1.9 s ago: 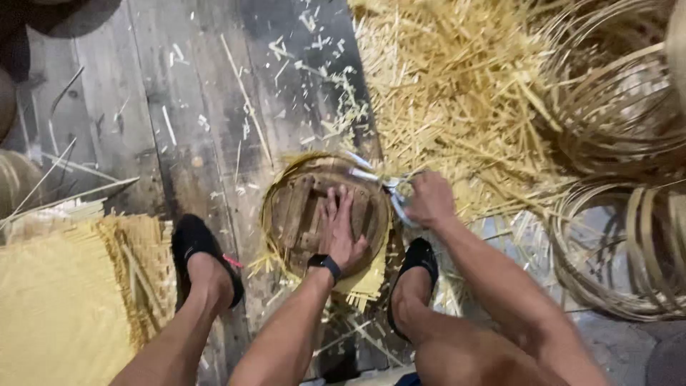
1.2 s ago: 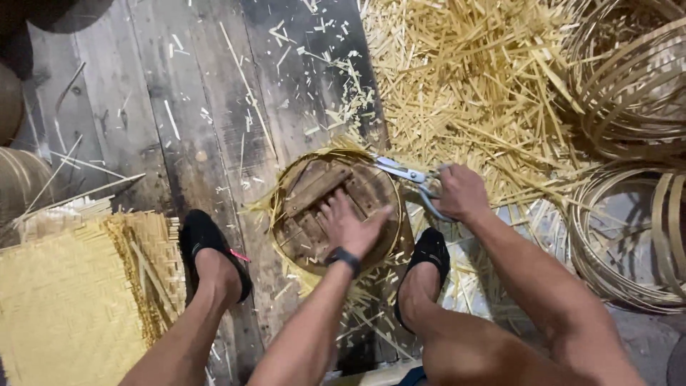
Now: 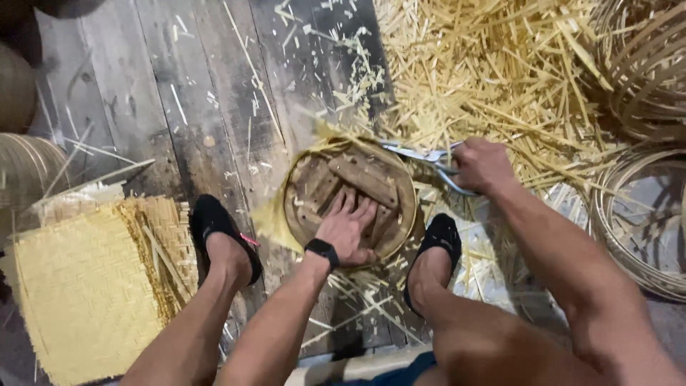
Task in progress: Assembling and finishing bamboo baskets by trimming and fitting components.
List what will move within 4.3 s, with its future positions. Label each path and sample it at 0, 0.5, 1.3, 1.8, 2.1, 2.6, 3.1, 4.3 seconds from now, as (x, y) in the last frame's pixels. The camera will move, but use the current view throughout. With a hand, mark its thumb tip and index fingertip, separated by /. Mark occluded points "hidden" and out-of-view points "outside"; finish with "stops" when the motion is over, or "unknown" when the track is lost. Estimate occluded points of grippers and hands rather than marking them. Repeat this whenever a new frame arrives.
large metal scissors: (434, 160) (435, 161) (416, 160) (434, 164) (404, 160) (404, 159) (426, 166) (495, 151)
round wooden mold: (349, 203) (348, 203) (348, 200) (345, 204) (346, 207) (346, 206) (347, 208) (351, 219)
round woven bamboo tray: (348, 203) (347, 203) (348, 200) (345, 203) (346, 205) (346, 206) (347, 208) (348, 219)
left hand: (374, 257)/(372, 202) (378, 230)/(360, 184) (385, 225)/(355, 174) (366, 248)/(370, 194) (388, 199)/(337, 183) (389, 216)/(345, 186) (382, 242)/(354, 194) (344, 178)/(340, 174)
right hand: (445, 179)/(460, 171) (449, 176)/(458, 166) (430, 172)/(441, 149) (447, 178)/(449, 167) (406, 178)/(434, 149) (433, 155)/(436, 150) (435, 168)/(447, 172) (482, 172)/(517, 167)

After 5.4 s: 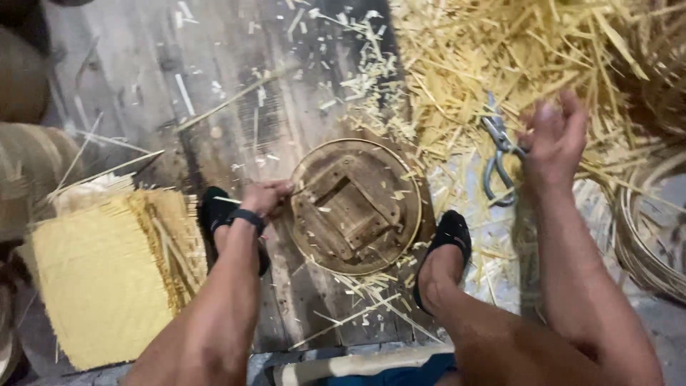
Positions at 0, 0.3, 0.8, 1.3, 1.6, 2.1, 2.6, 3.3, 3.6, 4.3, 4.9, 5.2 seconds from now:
round wooden mold: (355, 206) (351, 208) (353, 187) (351, 185) (346, 187) (435, 214) (446, 212) (371, 198) (335, 185) hidden hidden (288, 190)
round woven bamboo tray: (355, 206) (351, 208) (353, 188) (351, 185) (348, 189) (332, 193) outside hidden hidden hidden hidden hidden
square woven bamboo mat: (102, 281) (102, 281) (102, 281) (102, 281) (102, 281) (102, 281) (102, 281) (73, 313) outside (339, 190) (318, 185) (347, 172)
left hand: (290, 185)/(292, 186) (289, 186)/(285, 189) (340, 256)/(332, 255) (336, 248)/(326, 246) (315, 222)/(302, 225) (303, 242)/(308, 234) (278, 148)/(251, 142) (134, 281)/(125, 290) outside (280, 208)/(276, 211) (266, 219)/(269, 224) (310, 241)/(309, 240)
right hand: (538, 107)/(548, 99) (413, 222)/(419, 217) (420, 208)/(423, 199) (420, 202)/(429, 194) (350, 206)/(358, 174) (489, 205)/(455, 182) (499, 206)/(473, 185) (452, 179)/(422, 172) (403, 187)/(408, 179) (412, 191)/(414, 182) (334, 231)/(324, 196) (346, 227)/(342, 193)

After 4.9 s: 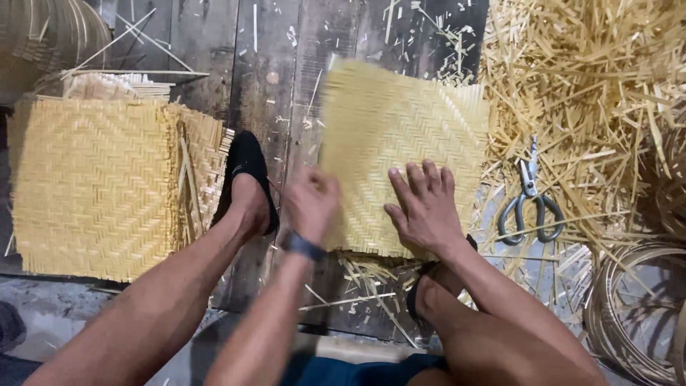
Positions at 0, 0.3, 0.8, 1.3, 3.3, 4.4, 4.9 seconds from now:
square woven bamboo mat: (401, 159) (436, 156) (387, 166) (375, 150) (404, 159) stops
thin bamboo hoop: hidden hidden hidden hidden hidden (455, 118) (423, 166)
left hand: (325, 173)/(325, 179) (374, 207)/(374, 206) (311, 170)/(294, 171) (314, 158)/(292, 153) (564, 115)/outside (318, 80)/(321, 101) (320, 102)/(323, 123)
right hand: (389, 208)/(393, 172) (396, 209)/(403, 177) (466, 200)/(482, 168) unknown

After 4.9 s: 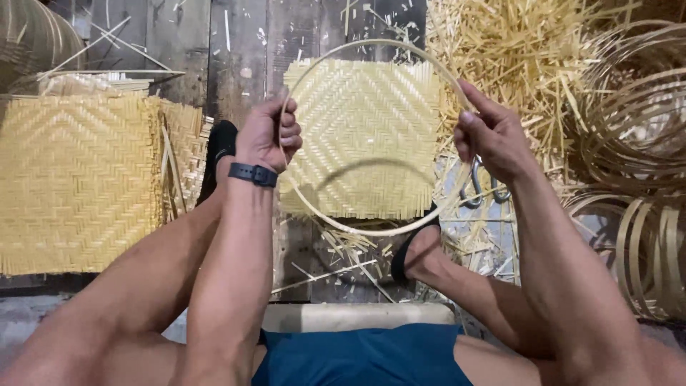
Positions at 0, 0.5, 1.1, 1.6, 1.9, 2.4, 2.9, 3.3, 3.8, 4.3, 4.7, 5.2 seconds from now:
square woven bamboo mat: (362, 139) (362, 139) (362, 139) (362, 139) (362, 139) (374, 143) (375, 137) (362, 146) (359, 144) (352, 117) (352, 117) (350, 140)
thin bamboo hoop: (377, 137) (353, 129) (355, 137) (359, 149) (359, 148) (388, 136) (387, 117) (367, 133) (361, 139) (351, 119) (351, 119) (349, 142)
left hand: (282, 87)/(286, 106) (285, 136)/(280, 129) (291, 141)/(282, 132) (286, 149)/(280, 145) (284, 151)/(277, 149) (367, 91)/(365, 89) (366, 94)/(357, 102) (356, 99)/(348, 107) (326, 98)/(316, 113) (278, 88)/(279, 96) (262, 109)/(261, 114) (257, 123)/(269, 126)
right hand: (459, 113)/(456, 84) (419, 137)/(421, 118) (419, 142)/(423, 141) (417, 149)/(421, 145) (414, 151)/(419, 148) (334, 224)/(336, 183) (377, 88)/(378, 87) (410, 101)/(402, 124) (404, 119)/(399, 140) (475, 86)/(461, 106) (467, 116)/(457, 126) (427, 130)/(399, 130)

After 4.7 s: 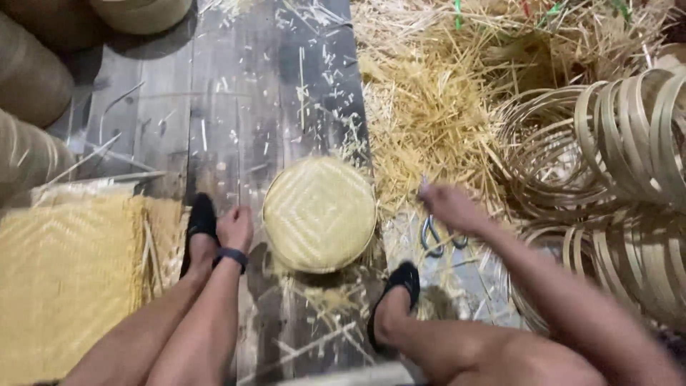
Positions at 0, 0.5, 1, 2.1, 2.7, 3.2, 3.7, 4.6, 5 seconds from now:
large metal scissors: (435, 231) (435, 231) (435, 231) (436, 258) (401, 222) (396, 220) (401, 223) (385, 214) (383, 213)
round wooden mold: hidden (320, 244) (332, 236) (330, 242) (335, 243) (337, 244) (332, 249) (332, 250) (328, 256)
square woven bamboo mat: (319, 213) (323, 235) (339, 230) (340, 229) (343, 233) (345, 237) (339, 242) (337, 240) (334, 246)
thin bamboo hoop: (319, 216) (323, 237) (339, 230) (336, 231) (341, 232) (344, 233) (338, 239) (339, 239) (335, 246)
left hand: (247, 215)/(246, 218) (242, 228)/(254, 228) (266, 215)/(268, 216) (364, 249)/(347, 214) (365, 264)/(359, 222) (356, 276)/(365, 236) (342, 272)/(361, 250) (357, 283)/(344, 241) (335, 279)/(346, 254)
right hand: (421, 201)/(417, 208) (394, 214)/(371, 216) (405, 219)/(403, 217) (427, 277)/(438, 269) (400, 238)/(421, 235) (404, 243)/(417, 231) (411, 242)/(414, 230) (397, 237)/(406, 227) (389, 237)/(404, 219)

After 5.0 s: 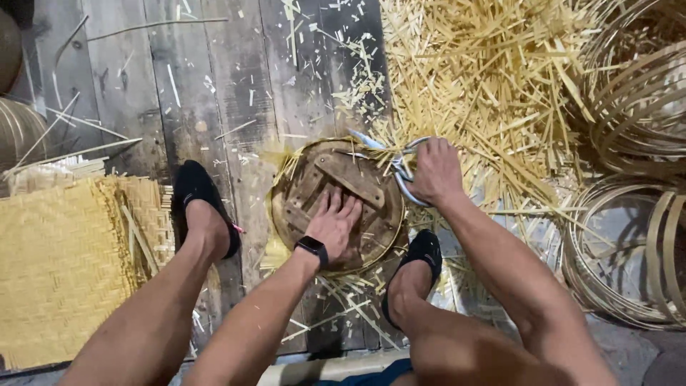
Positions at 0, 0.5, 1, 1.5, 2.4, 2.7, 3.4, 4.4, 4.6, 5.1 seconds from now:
large metal scissors: (396, 159) (403, 164) (399, 157) (410, 166) (403, 164) (408, 167) (434, 177) (449, 153) (481, 161) (474, 167)
left hand: (345, 229)/(357, 200) (335, 237)/(358, 211) (373, 216)/(345, 166) (361, 236)/(362, 184) (385, 217)/(347, 183) (380, 234)/(357, 190) (354, 236)/(365, 206) (343, 255)/(364, 219) (356, 173)/(355, 165) (377, 154)/(364, 154)
right hand: (408, 178)/(427, 154) (419, 180)/(435, 162) (413, 175)/(430, 168) (429, 177)/(434, 169) (414, 176)/(422, 163) (417, 171)/(429, 169) (436, 188)/(452, 173) (455, 167)/(463, 163) (474, 199)/(507, 179) (396, 200)/(403, 203)

